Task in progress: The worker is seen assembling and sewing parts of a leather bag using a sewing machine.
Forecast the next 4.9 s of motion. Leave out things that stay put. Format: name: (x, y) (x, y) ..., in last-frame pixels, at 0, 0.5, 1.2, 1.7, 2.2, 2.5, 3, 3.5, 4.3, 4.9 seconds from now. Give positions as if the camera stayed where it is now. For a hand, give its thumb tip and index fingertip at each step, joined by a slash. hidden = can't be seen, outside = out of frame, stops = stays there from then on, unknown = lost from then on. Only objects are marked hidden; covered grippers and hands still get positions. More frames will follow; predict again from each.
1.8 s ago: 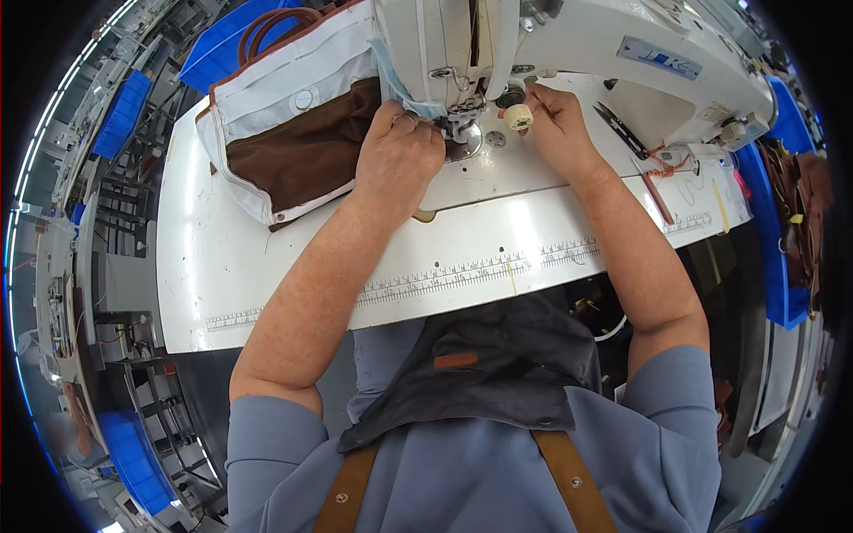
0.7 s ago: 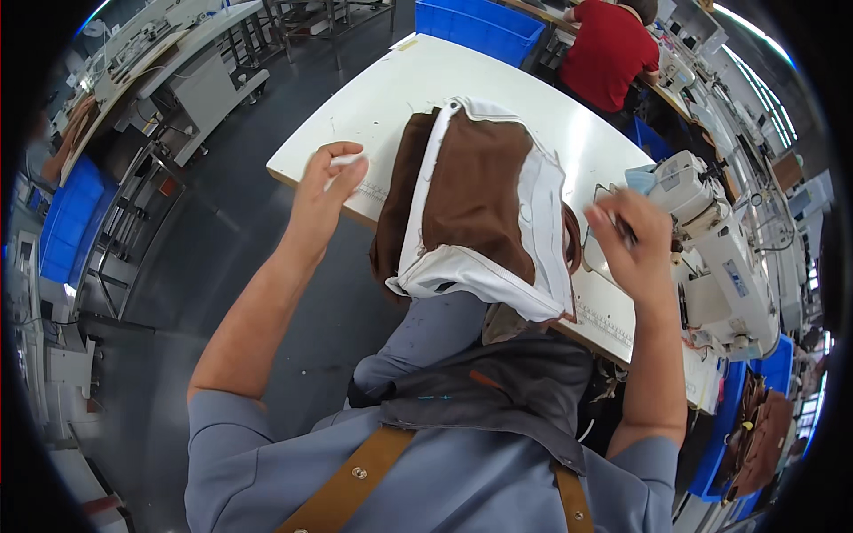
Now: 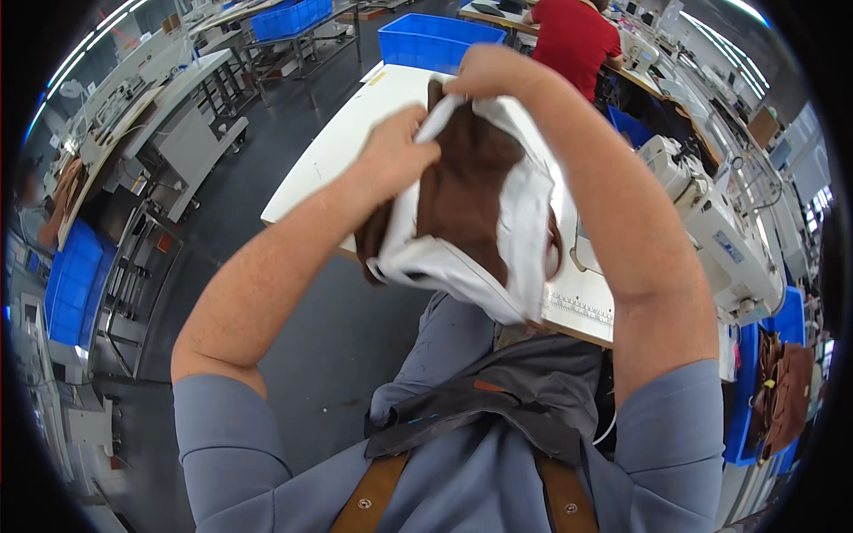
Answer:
brown leather bag with white lining: (467, 207) (432, 139) (465, 210) (448, 281) (429, 272) (450, 254) (459, 245) (447, 235) (442, 234) (462, 271)
thread snips: (478, 132) (583, 190) (566, 248) (562, 290) (529, 329) (542, 317) (545, 343) (549, 305) (551, 250) (567, 250)
left hand: (436, 151)/(435, 135) (443, 224)/(458, 215) (494, 169)/(470, 149) (418, 368)/(427, 350) (391, 399)/(410, 379) (431, 428)/(426, 391) (494, 322)/(508, 315) (504, 273)/(509, 265) (510, 257)/(508, 246) (515, 271)/(567, 217)
right hand: (452, 95)/(471, 90) (556, 188)/(556, 191) (541, 239)/(549, 211) (536, 288)/(537, 257) (517, 318)/(520, 308) (527, 314)/(529, 305) (526, 335)/(527, 328) (518, 267)/(524, 261) (531, 265)/(525, 259) (543, 266)/(540, 253)

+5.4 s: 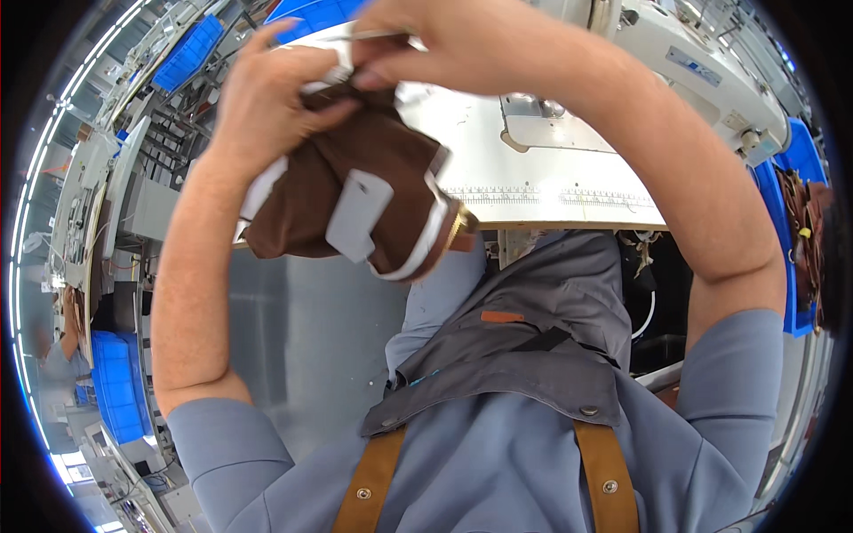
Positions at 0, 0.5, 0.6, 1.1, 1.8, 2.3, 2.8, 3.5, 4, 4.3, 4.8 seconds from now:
brown leather bag with white lining: (353, 180) (177, 58) (155, 60) (424, 117) (419, 100) (412, 100) (413, 91) (412, 86) (414, 86) (409, 89) (407, 89)
thread snips: (386, 36) (517, 109) (531, 120) (575, 158) (563, 136) (565, 134) (563, 130) (615, 80) (584, 110) (566, 129) (564, 118)
right hand: (367, 77)/(375, 67) outside (345, 37)/(342, 36) (562, 148)/(560, 143) (562, 129)/(546, 119) (563, 126)/(542, 117) (562, 126)/(543, 114) (588, 74)/(576, 83) (578, 85)/(570, 89) (556, 129)/(547, 116) (558, 126)/(551, 106)

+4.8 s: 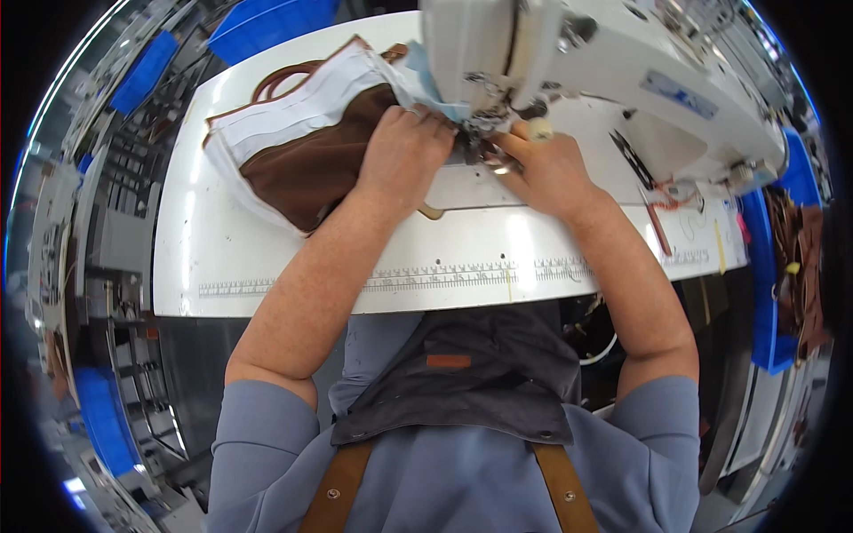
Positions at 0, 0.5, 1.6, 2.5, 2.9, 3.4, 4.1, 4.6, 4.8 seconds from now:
brown leather bag with white lining: (313, 140) (297, 143) (365, 333) (420, 403) (430, 397) (418, 389) (431, 389) (437, 379) (445, 373)
thread snips: (501, 164) (516, 156) (589, 185) (589, 185) (589, 185) (589, 185) hidden hidden hidden
left hand: (438, 144)/(447, 131) (417, 150)/(424, 137) (312, 356)/(253, 320) (380, 419)/(324, 387) (456, 379)/(451, 368) (271, 382)/(269, 384) (443, 405)/(464, 403) (441, 381)/(461, 384) (466, 415)/(468, 407)
right hand: (497, 168)/(491, 142) (514, 159)/(506, 137) (462, 366)/(497, 282) (496, 361)/(501, 347) (498, 376)/(503, 371) (481, 398)/(487, 395) (500, 397)/(503, 392) (523, 377)/(506, 392) (521, 376)/(501, 384)

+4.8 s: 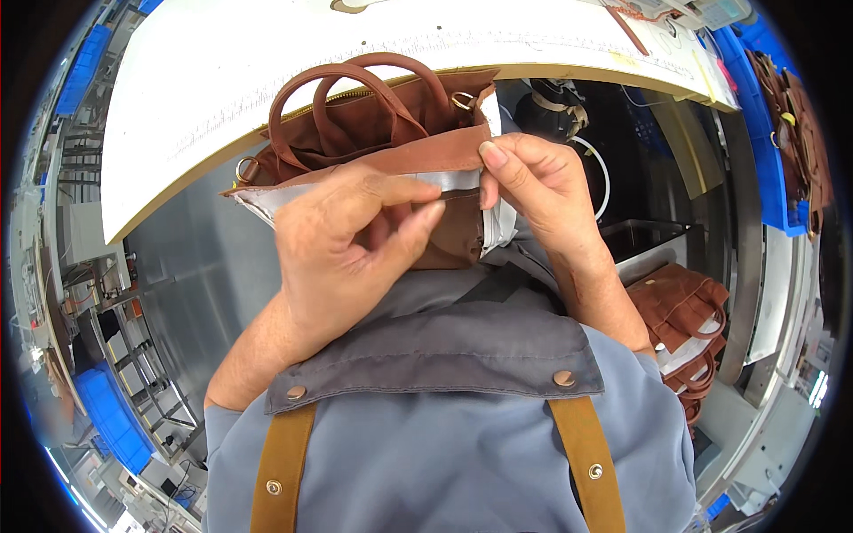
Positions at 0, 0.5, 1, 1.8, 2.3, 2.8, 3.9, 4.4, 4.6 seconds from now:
brown leather bag with white lining: (386, 160) (399, 160) (399, 156) (398, 170) (399, 165) (394, 164) (398, 173) (402, 174) (395, 172)
left hand: (425, 211)/(424, 193) (447, 166)/(457, 151) (457, 167)/(465, 154) (439, 155)/(436, 142) (440, 159)/(434, 145) (439, 156)/(439, 140) (430, 148)/(429, 136) (417, 114)/(420, 114) (397, 100)/(404, 85)
right hand: (489, 147)/(467, 170) (484, 165)/(462, 183) (482, 168)/(448, 172) (477, 166)/(456, 182) (476, 164)/(457, 181) (472, 161)/(449, 173) (469, 160)/(448, 164) stops

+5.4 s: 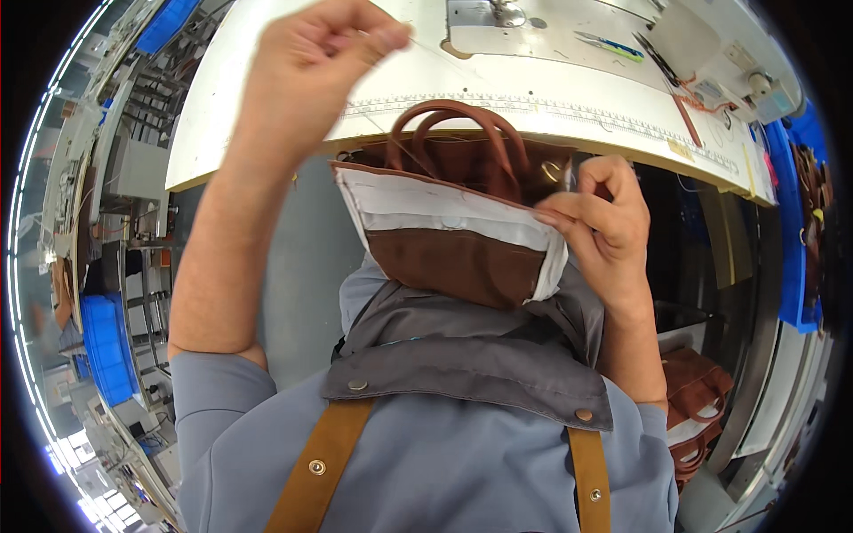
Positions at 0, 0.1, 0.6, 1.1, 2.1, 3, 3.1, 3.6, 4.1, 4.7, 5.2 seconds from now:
brown leather bag with white lining: (460, 220) (453, 219) (483, 213) (510, 215) (507, 202) (523, 208) (523, 209) (524, 209) (503, 214) (535, 247) (497, 235)
long thin thread: (380, 127) (324, 122) (200, 194) hidden hidden hidden hidden hidden hidden hidden hidden
left hand: (396, 37)/(395, 42) (292, 24)/(293, 26) (39, 211)/(39, 204) (54, 336)/(51, 342) (252, 226)/(256, 225) (230, 286)/(222, 276) (258, 263)/(248, 255) (381, 147)/(375, 142) (410, 148)/(417, 153) (466, 119)/(483, 144) (395, 153)/(405, 147)
right hand: (541, 219)/(548, 202) (547, 228)/(553, 210) (612, 212)/(621, 195) (657, 236)/(665, 228) (643, 225)/(650, 219) (659, 248)/(662, 244) (657, 248)/(661, 242) (660, 248)/(662, 244) (647, 261)/(651, 254) (665, 265)/(666, 209) (566, 182)/(557, 180)

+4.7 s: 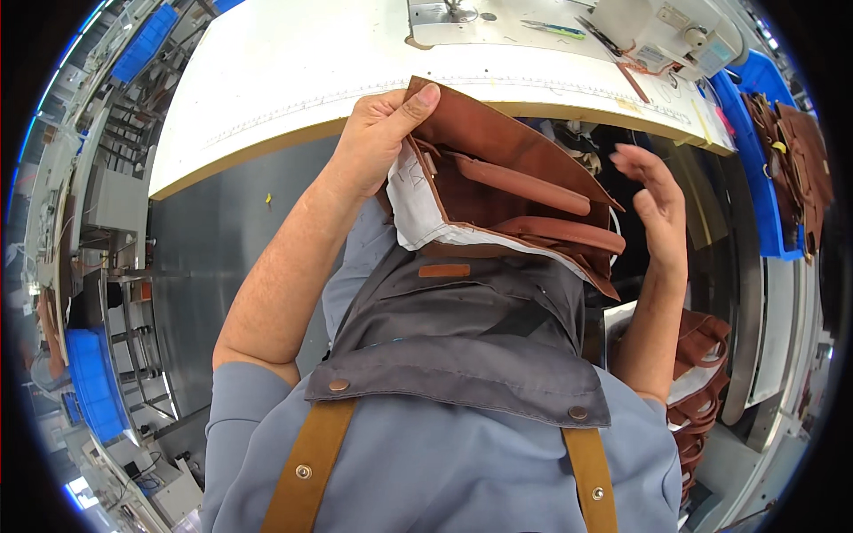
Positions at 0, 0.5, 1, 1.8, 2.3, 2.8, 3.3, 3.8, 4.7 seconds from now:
brown leather bag with white lining: (507, 193) (470, 192) (472, 190) (468, 185) stops
left hand: (431, 86)/(448, 111) (371, 126)/(379, 123) (365, 127)/(361, 125) (372, 155)/(359, 187) (374, 175)/(362, 165) (357, 156)/(347, 188) (344, 162)/(337, 157) (343, 158)/(347, 160) (369, 179)/(384, 165)
right hand: (631, 195)/(622, 151) (526, 140)/(518, 142) (525, 132)/(520, 138) (524, 131)/(517, 137) stops

